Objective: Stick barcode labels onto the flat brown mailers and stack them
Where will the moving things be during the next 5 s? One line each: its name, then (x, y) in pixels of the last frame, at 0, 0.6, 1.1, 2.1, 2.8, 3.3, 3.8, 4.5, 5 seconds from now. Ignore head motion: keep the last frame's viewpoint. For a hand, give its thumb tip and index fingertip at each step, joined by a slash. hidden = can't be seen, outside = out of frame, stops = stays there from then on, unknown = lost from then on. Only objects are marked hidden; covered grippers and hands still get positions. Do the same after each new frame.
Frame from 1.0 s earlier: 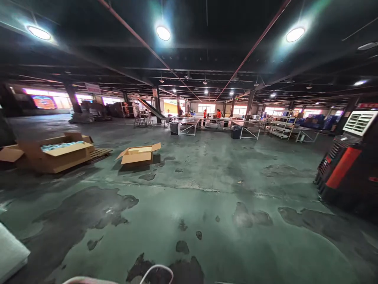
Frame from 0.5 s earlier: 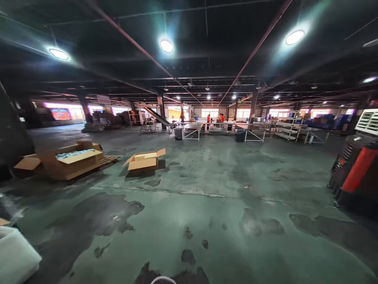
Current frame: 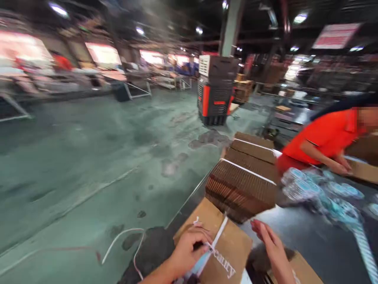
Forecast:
pale blue label backing strip: (201, 263) (184, 265) outside outside outside outside (188, 271) outside outside
flat brown mailer: (216, 245) (216, 245) (216, 245) (216, 245) (216, 245) (206, 254) (216, 263) outside outside
white barcode label: hidden (187, 260) outside hidden (236, 259) (237, 263) (252, 283) outside outside
left hand: (215, 248)/(213, 253) (189, 261)/(187, 269) outside outside outside outside (195, 249)/(193, 249) outside outside
right hand: (257, 220)/(251, 218) (224, 266)/(226, 265) outside unknown

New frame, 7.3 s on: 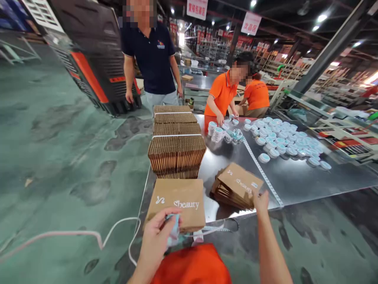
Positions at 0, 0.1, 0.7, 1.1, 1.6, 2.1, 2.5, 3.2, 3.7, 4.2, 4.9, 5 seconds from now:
pale blue label backing strip: (174, 230) (174, 234) (181, 233) (179, 226) (178, 226) (179, 224) (162, 224) (179, 228) (178, 233) (179, 230) stops
flat brown mailer: (177, 203) (177, 203) (177, 203) (177, 203) (177, 203) (178, 203) (180, 204) (244, 185) stops
white barcode label: hidden hidden (181, 220) (198, 193) (196, 194) (200, 194) (200, 194) (258, 189) stops
left hand: (176, 217)/(177, 214) (179, 217)/(180, 216) (183, 219)/(181, 220) (183, 216)/(180, 216) (183, 214)/(179, 215) (183, 214)/(179, 216) (162, 208)/(161, 213) (178, 213)/(181, 216) (178, 221)/(177, 208) (177, 223)/(183, 220) (181, 219)/(179, 226) (181, 219)/(177, 229)
right hand: (253, 186)/(263, 185) (247, 187)/(254, 186) (187, 219)/(187, 220) (201, 191)/(202, 195) (199, 190)/(200, 195) (200, 190)/(204, 191) (201, 198)/(204, 193) (236, 191)/(238, 189) (180, 224)/(181, 229) (183, 225)/(184, 217) (184, 217)/(185, 219) (186, 215)/(186, 218)

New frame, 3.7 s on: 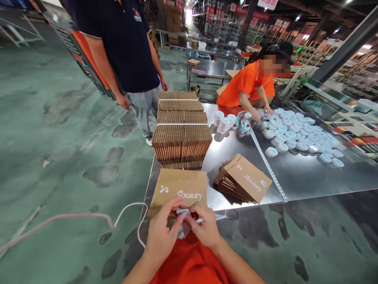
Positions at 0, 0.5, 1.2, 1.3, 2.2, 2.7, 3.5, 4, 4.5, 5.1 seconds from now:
pale blue label backing strip: (182, 223) (184, 220) (184, 220) (184, 220) (185, 214) (185, 212) (186, 212) (168, 212) (175, 209) (175, 209)
flat brown mailer: (180, 191) (180, 191) (180, 191) (180, 191) (180, 191) (180, 191) (181, 196) (187, 201) stops
white barcode label: (182, 211) (184, 210) (185, 205) (185, 205) (202, 183) (199, 184) (202, 185) (206, 189) (207, 198) (207, 196)
left hand: (182, 211)/(182, 198) (182, 213)/(188, 211) (185, 209)/(183, 216) (186, 209)/(181, 218) (185, 207)/(183, 211) (185, 205)/(183, 209) (185, 203)/(181, 208) (167, 200)/(168, 198) (178, 199)/(175, 198) (177, 198)/(175, 199)
right hand: (185, 214)/(186, 219) (188, 215)/(188, 208) (189, 208)/(190, 209) (190, 205)/(191, 208) (206, 181)/(207, 187) (204, 181)/(203, 186) (209, 181)/(212, 181) (218, 185)/(216, 184) (208, 199)/(211, 195) (206, 202)/(210, 192)

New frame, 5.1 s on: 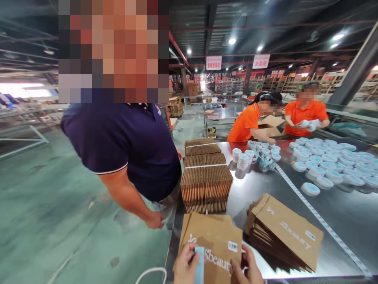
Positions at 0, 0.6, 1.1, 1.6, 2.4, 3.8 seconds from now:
pale blue label backing strip: (200, 264) (198, 269) (197, 274) (203, 273) (207, 273) (205, 270)
flat brown mailer: (211, 252) (211, 253) (208, 257) (299, 219) (288, 227) (288, 227)
white barcode label: (233, 246) (232, 247) (231, 249) (336, 239) (306, 236) (306, 236)
right hand: (233, 258)/(236, 244) (234, 257)/(237, 244) (233, 263)/(236, 247) (328, 242)/(333, 241) (210, 270)/(213, 261) unknown

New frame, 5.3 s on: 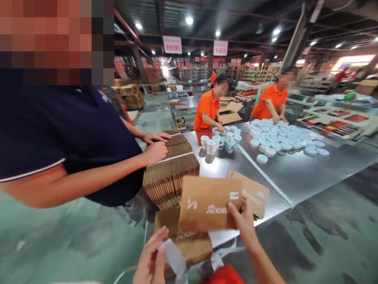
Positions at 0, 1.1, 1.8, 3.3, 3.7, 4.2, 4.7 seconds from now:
pale blue label backing strip: (175, 259) (181, 259) (179, 253) (172, 242) (177, 257) (190, 261) (185, 259)
flat brown mailer: (211, 204) (247, 192) (247, 192) (247, 192) (247, 192) (247, 192) hidden
flat brown mailer: (183, 239) (183, 239) (183, 239) (182, 226) (181, 227) (207, 222) (243, 191)
white barcode label: (234, 196) (261, 192) (261, 192) (261, 192) (261, 192) (261, 192) hidden
white barcode label: hidden (182, 247) (199, 214) (199, 213) (205, 208) (226, 206) (257, 191)
left hand: (164, 246)/(167, 244) (182, 247)/(183, 252) (179, 242)/(177, 251) (169, 232)/(164, 244) (168, 245)/(168, 251) (179, 250)/(176, 249) (183, 250)/(185, 245)
right hand: (232, 201)/(237, 196) (183, 243)/(183, 249) (200, 210)/(203, 215) (200, 217)/(203, 215) (206, 207)/(210, 209) (234, 200)/(233, 204) (225, 207)/(225, 203)

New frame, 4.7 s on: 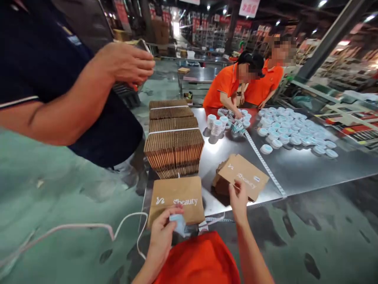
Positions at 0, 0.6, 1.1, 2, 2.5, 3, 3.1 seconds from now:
pale blue label backing strip: (179, 225) (177, 224) (175, 219) (177, 218) (168, 218) (172, 222) (177, 227)
flat brown mailer: (177, 200) (177, 200) (177, 200) (177, 200) (175, 201) (247, 174) (244, 176)
white barcode label: hidden (177, 216) (194, 189) (193, 189) (194, 188) (265, 177) (260, 180)
left hand: (178, 218)/(180, 213) (178, 218)/(181, 217) (175, 211)/(177, 213) (176, 211)/(177, 214) (164, 205)/(165, 208) (171, 208)/(171, 203) (175, 212)/(176, 206)
right hand: (222, 187)/(223, 183) (180, 212)/(180, 215) (197, 185)/(198, 191) (194, 187)/(199, 189) (196, 199)/(197, 190) (258, 181)/(269, 179) (256, 181)/(265, 179)

